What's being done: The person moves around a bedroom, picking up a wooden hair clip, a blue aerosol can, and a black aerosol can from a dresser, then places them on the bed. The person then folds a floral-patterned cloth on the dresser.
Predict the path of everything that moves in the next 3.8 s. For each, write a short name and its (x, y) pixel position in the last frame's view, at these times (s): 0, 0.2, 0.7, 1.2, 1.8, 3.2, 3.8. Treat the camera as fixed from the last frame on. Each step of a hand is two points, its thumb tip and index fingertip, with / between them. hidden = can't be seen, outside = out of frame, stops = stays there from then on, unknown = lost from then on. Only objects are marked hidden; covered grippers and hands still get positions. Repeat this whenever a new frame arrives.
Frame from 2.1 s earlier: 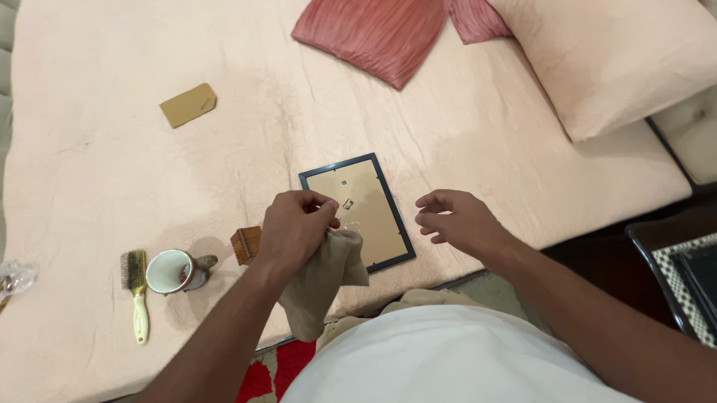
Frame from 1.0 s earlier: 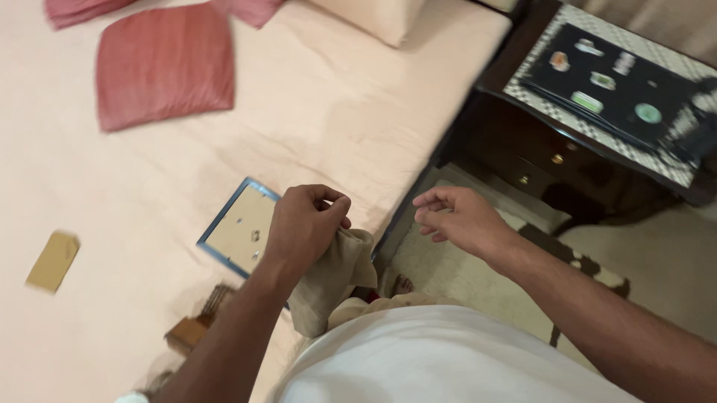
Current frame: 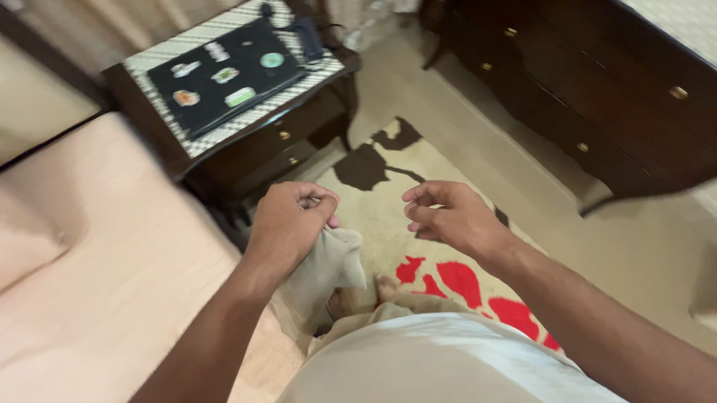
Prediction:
beige cloth: (323, 274) (350, 219) (479, 146) (604, 113) (649, 65) outside outside
left hand: (333, 199)/(336, 202) (379, 154)/(380, 161) (529, 99)/(524, 108) (655, 69)/(643, 81) (698, 35)/(685, 46) outside outside
right hand: (410, 210)/(404, 206) (451, 183)/(444, 180) (582, 132)/(572, 133) (686, 106)/(672, 113) (715, 71)/(702, 78) outside outside

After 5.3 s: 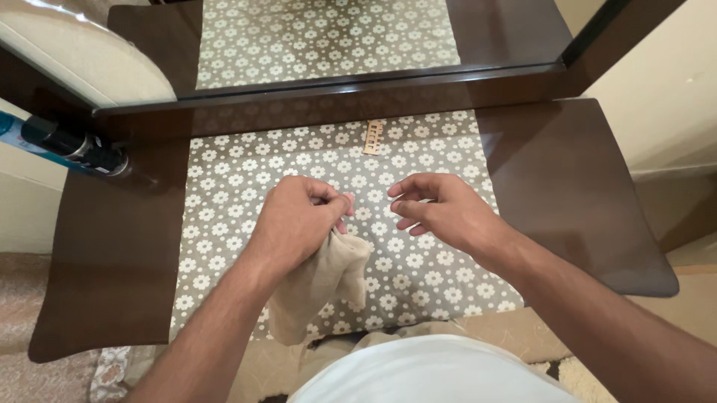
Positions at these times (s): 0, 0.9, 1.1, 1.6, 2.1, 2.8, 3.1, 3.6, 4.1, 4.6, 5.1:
beige cloth: (320, 282) (334, 203) (340, 197) (300, 179) (339, 205) (342, 232) (285, 229) (350, 302) (346, 358) outside outside
small fence-shaped wooden hair clip: (374, 137) (374, 137) (374, 137) (353, 125) (347, 129) (359, 144) (374, 165) (393, 227) (411, 339) outside outside
left hand: (347, 201)/(346, 217) (354, 162)/(348, 159) (358, 159)/(349, 157) (355, 161)/(351, 162) (355, 163)/(351, 167) (356, 185)/(355, 196) (370, 210)/(366, 211) (387, 247)/(388, 222) (386, 290)/(387, 287) outside outside
right hand: (398, 205)/(390, 199) (392, 174)/(386, 171) (388, 176)/(382, 174) (393, 174)/(388, 173) (395, 175)/(390, 174) (394, 152)/(393, 160) (394, 169)/(393, 186) (426, 225)/(418, 214) (446, 311)/(439, 287) outside outside

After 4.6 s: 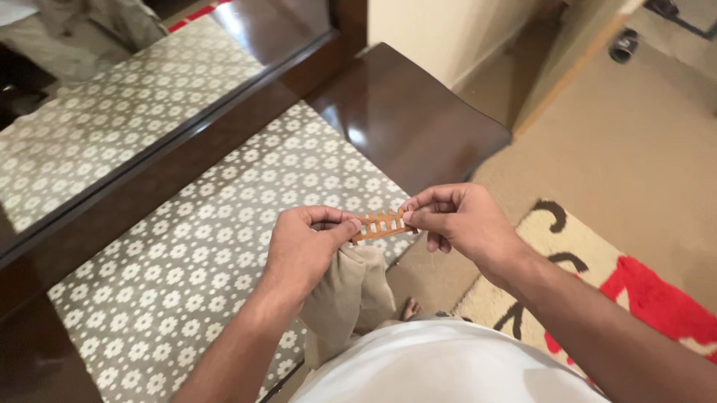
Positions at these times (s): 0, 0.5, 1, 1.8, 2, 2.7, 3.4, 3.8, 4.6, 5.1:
beige cloth: (345, 293) (465, 273) (524, 195) (562, 165) (578, 178) (658, 290) outside outside outside outside
small fence-shaped wooden hair clip: (381, 225) (541, 221) (628, 161) (686, 170) (708, 193) outside outside outside outside outside
left hand: (357, 225)/(356, 223) (497, 210)/(491, 212) (579, 158)/(574, 163) (642, 179)/(634, 185) (662, 198)/(652, 201) outside outside outside outside outside
right hand: (411, 218)/(403, 216) (552, 226)/(540, 227) (631, 196)/(619, 193) (662, 231)/(656, 230) (675, 259)/(666, 258) outside outside outside outside outside

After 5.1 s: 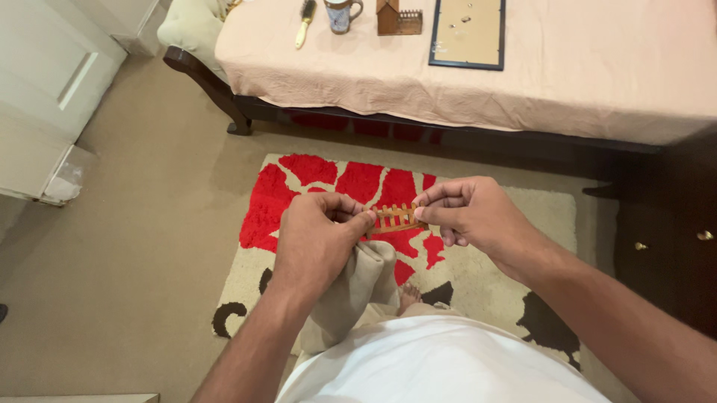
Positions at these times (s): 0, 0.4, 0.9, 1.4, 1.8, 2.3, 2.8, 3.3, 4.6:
beige cloth: (352, 287) (300, 232) (244, 167) (230, 134) (241, 83) (246, 48) (203, 21) outside outside
small fence-shaped wooden hair clip: (394, 218) (332, 164) (273, 97) (256, 67) (260, 14) outside outside outside outside
left hand: (368, 216)/(366, 221) (312, 167)/(313, 173) (260, 108)/(265, 113) (247, 78)/(251, 85) (251, 29)/(253, 39) outside/(252, 9) outside outside outside
right hand: (421, 217)/(414, 213) (364, 167)/(361, 166) (313, 108)/(312, 109) (293, 82)/(293, 82) (290, 27)/(289, 29) outside/(284, 1) outside outside outside

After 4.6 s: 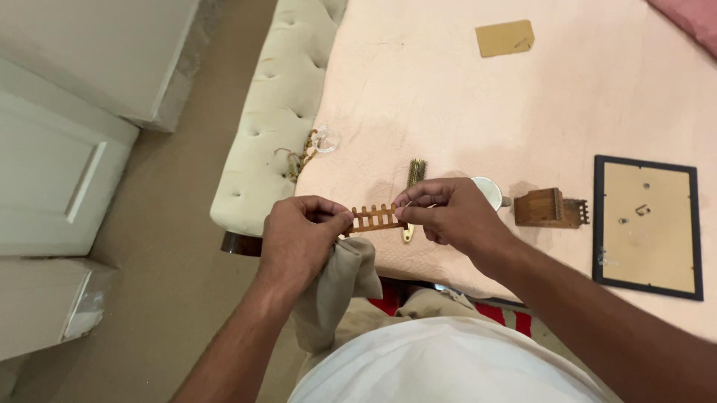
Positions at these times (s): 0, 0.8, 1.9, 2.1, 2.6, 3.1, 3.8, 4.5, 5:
beige cloth: (334, 287) (341, 245) (363, 262) (360, 261) (356, 261) (351, 254) (312, 239) (265, 225) (291, 235)
small fence-shaped wooden hair clip: (374, 218) (364, 206) (373, 220) (373, 220) (367, 222) (367, 222) (367, 222) (367, 222) hidden
left hand: (348, 218)/(345, 221) (345, 202)/(344, 197) (366, 225)/(352, 215) (370, 227)/(360, 218) (368, 228)/(356, 218) (364, 220)/(355, 215) (325, 195)/(323, 183) (286, 165)/(298, 155) (327, 180)/(343, 175)
right hand: (401, 216)/(396, 212) (377, 202)/(382, 203) (376, 227)/(389, 216) (374, 224)/(388, 210) (376, 224)/(390, 213) (375, 213)/(390, 203) (372, 188)/(384, 184) (378, 182)/(387, 179) (411, 203)/(417, 203)

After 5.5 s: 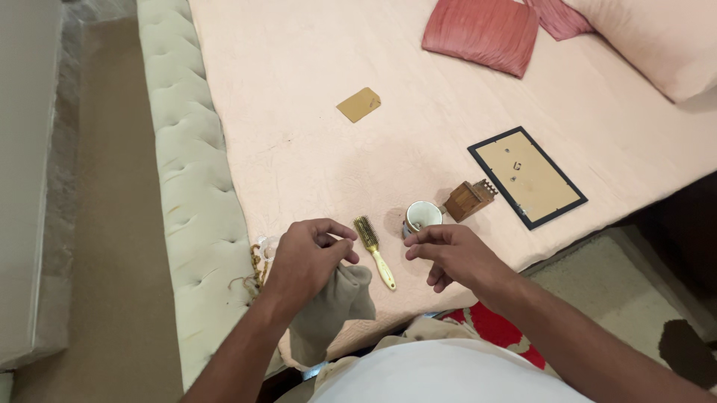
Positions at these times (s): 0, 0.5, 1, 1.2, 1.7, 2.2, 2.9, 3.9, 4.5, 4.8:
beige cloth: (333, 307) (362, 323) (461, 317) (533, 329) outside outside outside outside outside outside
left hand: (347, 245)/(352, 241) (379, 262)/(385, 259) (497, 266)/(498, 266) (580, 286)/(581, 285) outside outside outside outside outside outside
right hand: (412, 253)/(408, 251) (445, 262)/(438, 266) (556, 301)/(541, 302) (650, 340)/(625, 336) outside outside outside outside outside outside

